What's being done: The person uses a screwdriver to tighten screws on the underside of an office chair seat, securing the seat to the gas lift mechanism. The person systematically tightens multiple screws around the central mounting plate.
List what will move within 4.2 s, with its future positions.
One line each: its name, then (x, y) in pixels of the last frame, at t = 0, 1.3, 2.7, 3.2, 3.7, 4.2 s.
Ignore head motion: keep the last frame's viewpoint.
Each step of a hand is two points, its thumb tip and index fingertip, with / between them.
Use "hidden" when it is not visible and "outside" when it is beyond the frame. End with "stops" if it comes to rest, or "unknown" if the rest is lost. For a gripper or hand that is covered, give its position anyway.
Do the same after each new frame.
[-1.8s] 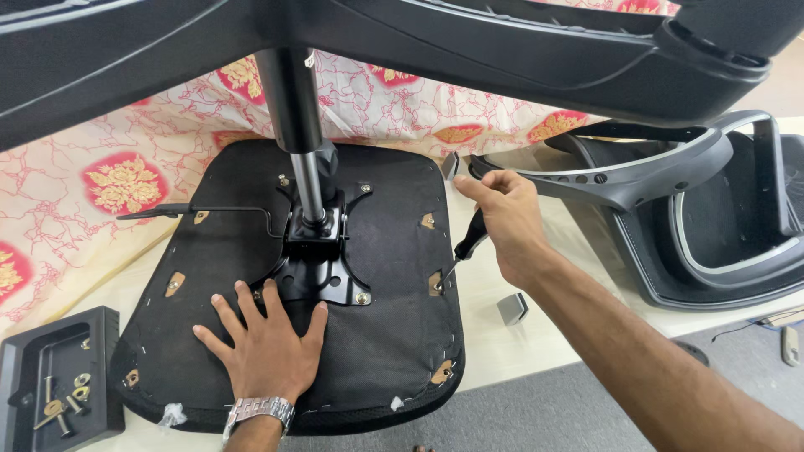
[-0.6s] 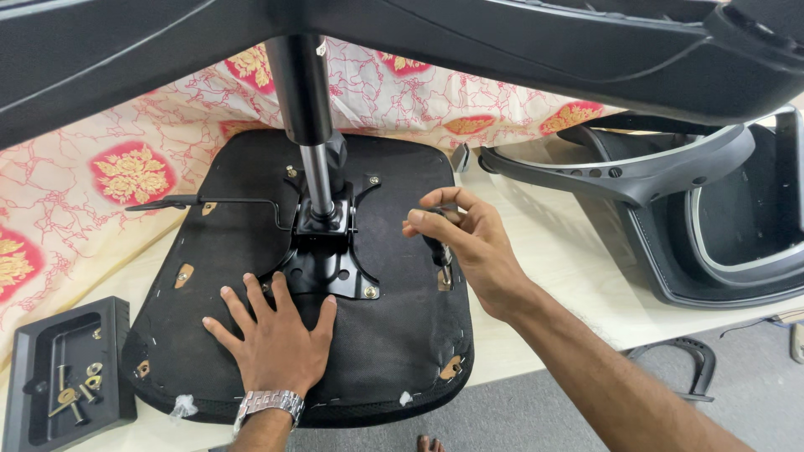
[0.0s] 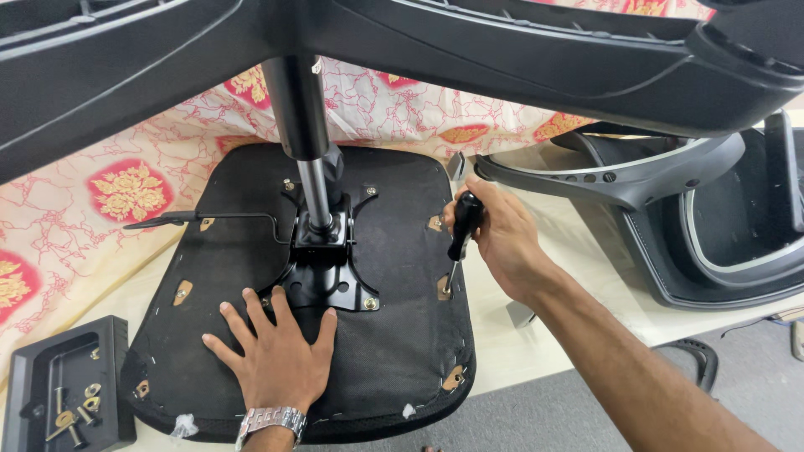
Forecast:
black-handled screwdriver: (460, 237) (470, 246) (482, 252) (485, 254) (467, 245) (463, 239)
right hand: (475, 172)/(459, 197) (485, 190)/(474, 210) (501, 196)/(497, 208) (499, 234)/(502, 229) (460, 216)/(460, 205) (471, 200)/(460, 185)

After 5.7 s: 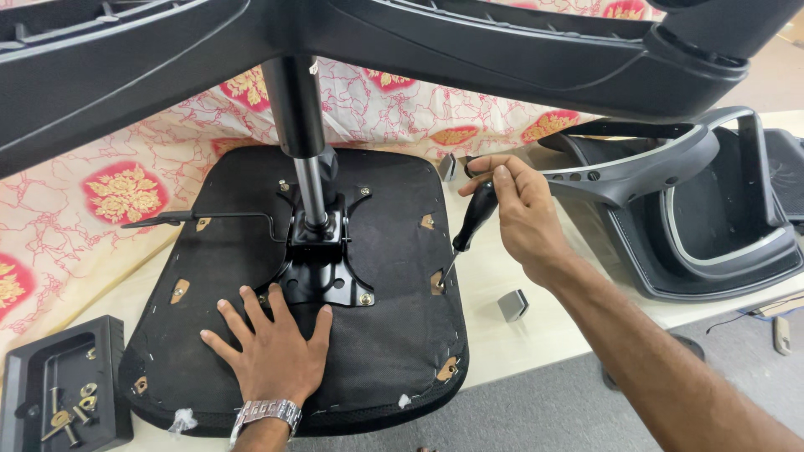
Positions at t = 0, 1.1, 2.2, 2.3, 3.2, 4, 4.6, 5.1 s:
black-handled screwdriver: (466, 234) (462, 251) (456, 237) (455, 240) (454, 240) (464, 244) (446, 249) (451, 253)
left hand: (324, 312)/(267, 288) (322, 311)/(264, 287) (324, 309)/(266, 287) (324, 308)/(266, 285) (323, 310)/(265, 288) (342, 316)/(285, 309) (456, 236)/(461, 209) (497, 222)/(473, 222)
right hand: (500, 167)/(471, 172) (458, 251)/(483, 243) (457, 205)/(444, 194) (456, 201)/(450, 202) (458, 230)/(439, 219) (484, 184)/(459, 213) (477, 197)/(430, 209) (437, 349)/(461, 332)

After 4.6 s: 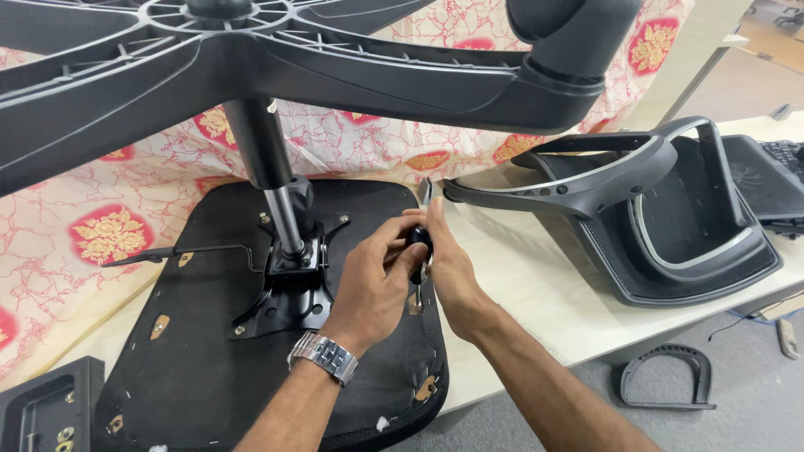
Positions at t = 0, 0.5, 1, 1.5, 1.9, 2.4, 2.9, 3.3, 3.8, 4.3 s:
black-handled screwdriver: (418, 261) (421, 264) (436, 264) (423, 262) (427, 257) (420, 253) (438, 252) (424, 254) (435, 254) (429, 257)
left hand: (423, 247)/(426, 222) (459, 231)/(439, 233) (453, 213)/(458, 234) (439, 213)/(438, 224) (428, 190)/(452, 225) (432, 204)/(407, 215) (453, 201)/(462, 214) (442, 198)/(425, 208) (458, 204)/(451, 218) (425, 174)/(452, 237)
right hand: (442, 211)/(404, 226) (424, 361)/(449, 344) (425, 360)/(448, 347) (425, 362)/(446, 348) (426, 361)/(448, 349) stops

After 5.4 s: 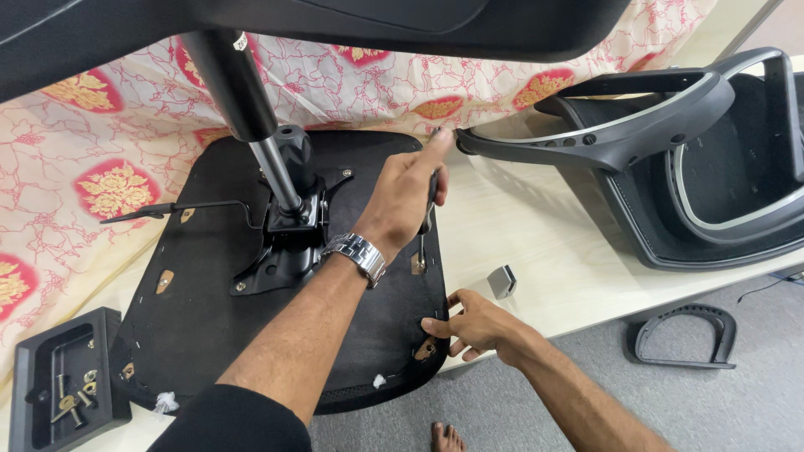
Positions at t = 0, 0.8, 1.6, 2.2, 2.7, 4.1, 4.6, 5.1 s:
left hand: (443, 137)/(443, 197) (439, 150)/(446, 192) (439, 146)/(444, 201) (439, 157)/(409, 178) (439, 140)/(461, 176) (461, 172)/(423, 187) (444, 147)/(440, 185) (443, 161)/(412, 186)

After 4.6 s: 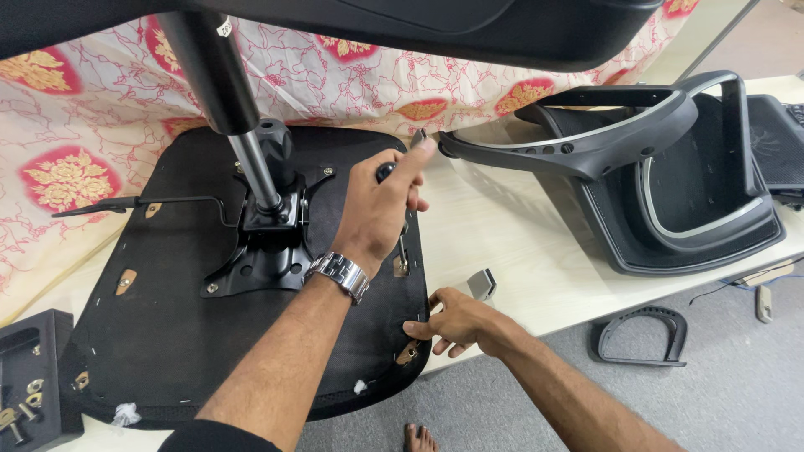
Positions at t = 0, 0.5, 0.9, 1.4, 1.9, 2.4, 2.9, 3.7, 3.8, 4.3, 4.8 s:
black-handled screwdriver: (398, 215) (404, 213) (409, 214) (402, 215) (413, 207) (408, 212) (416, 212) (418, 217) (418, 216) (420, 216) (427, 206)
left hand: (427, 146)/(422, 185) (426, 161)/(394, 185) (431, 148)/(423, 178) (436, 170)/(402, 173) (423, 141)/(440, 172) (436, 157)/(423, 177) (421, 151)/(454, 188) (458, 173)/(431, 183) (455, 163)/(446, 165) (440, 150)/(444, 208) (439, 141)/(451, 188)

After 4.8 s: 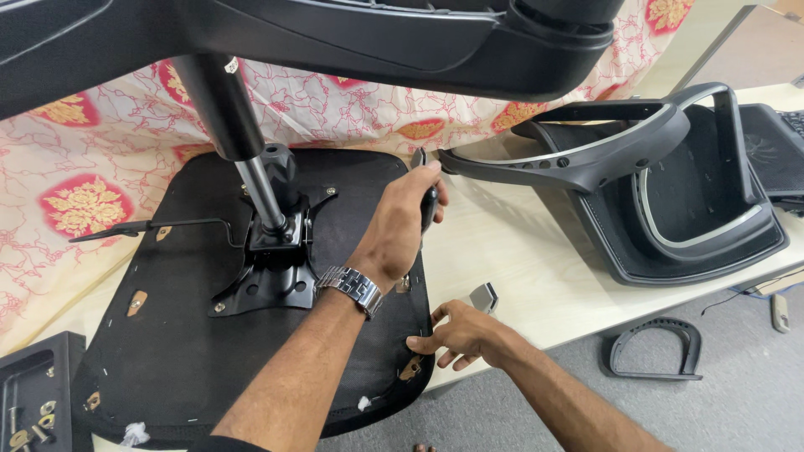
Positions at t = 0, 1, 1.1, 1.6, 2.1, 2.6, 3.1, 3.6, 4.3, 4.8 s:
black-handled screwdriver: (422, 223) (418, 234) (418, 235) (406, 232) (412, 227) (408, 238) (410, 233) (406, 233) (417, 236) (419, 229)
left hand: (431, 160)/(445, 205) (449, 169)/(431, 197) (449, 175)/(420, 200) (435, 176)/(430, 188) (418, 166)/(433, 196) (449, 192)/(416, 215) (443, 188)/(407, 214) (433, 176)/(437, 212) (453, 180)/(424, 203) (430, 150)/(440, 202)

